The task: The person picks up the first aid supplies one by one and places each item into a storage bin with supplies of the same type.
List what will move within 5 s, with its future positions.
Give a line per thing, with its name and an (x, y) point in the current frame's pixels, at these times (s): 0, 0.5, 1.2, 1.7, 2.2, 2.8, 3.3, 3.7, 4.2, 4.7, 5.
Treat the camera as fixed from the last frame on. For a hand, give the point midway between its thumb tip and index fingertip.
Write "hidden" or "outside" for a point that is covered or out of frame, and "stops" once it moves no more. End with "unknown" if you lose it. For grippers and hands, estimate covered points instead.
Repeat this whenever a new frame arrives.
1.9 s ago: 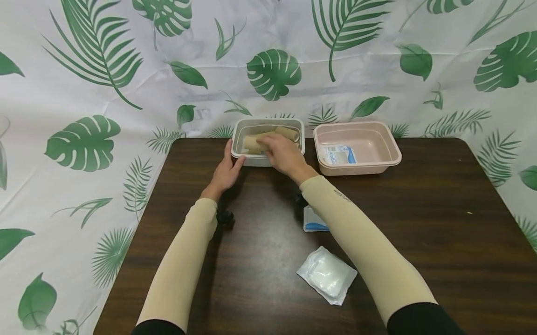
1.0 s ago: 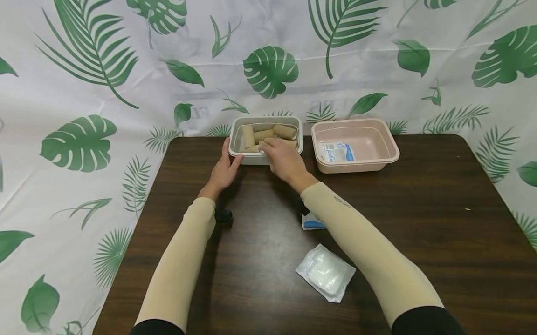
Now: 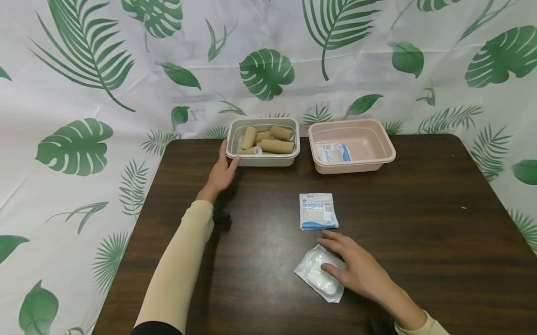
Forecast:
white gauze packet: (322, 274) (321, 273) (321, 274) (323, 273) (325, 266) (339, 228) (349, 202) (353, 186) (357, 172) (356, 157) (354, 149)
right hand: (321, 252) (321, 275) (324, 283) (327, 282) (330, 275) (343, 238) (352, 212) (357, 195) (360, 181) (358, 164) (356, 156)

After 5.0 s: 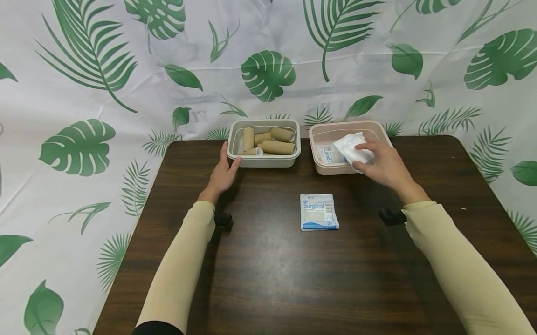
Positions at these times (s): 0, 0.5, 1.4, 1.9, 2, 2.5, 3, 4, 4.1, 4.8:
right hand: (357, 156) (358, 147) (366, 150) (360, 164) (355, 170) (327, 200) (318, 218) stops

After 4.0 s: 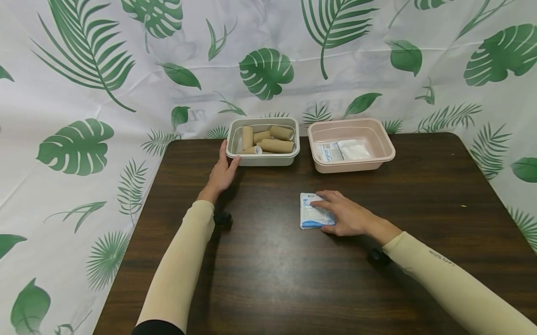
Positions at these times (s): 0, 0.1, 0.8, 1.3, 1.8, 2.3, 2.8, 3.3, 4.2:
blue and white surgical dressing packet: (318, 210) (318, 210) (319, 214) (319, 213) (321, 203) (333, 177) (342, 157) (350, 148) (342, 151)
right hand: (318, 216) (318, 216) (319, 217) (319, 216) (323, 208) (336, 183) (346, 165) (353, 154) (352, 157)

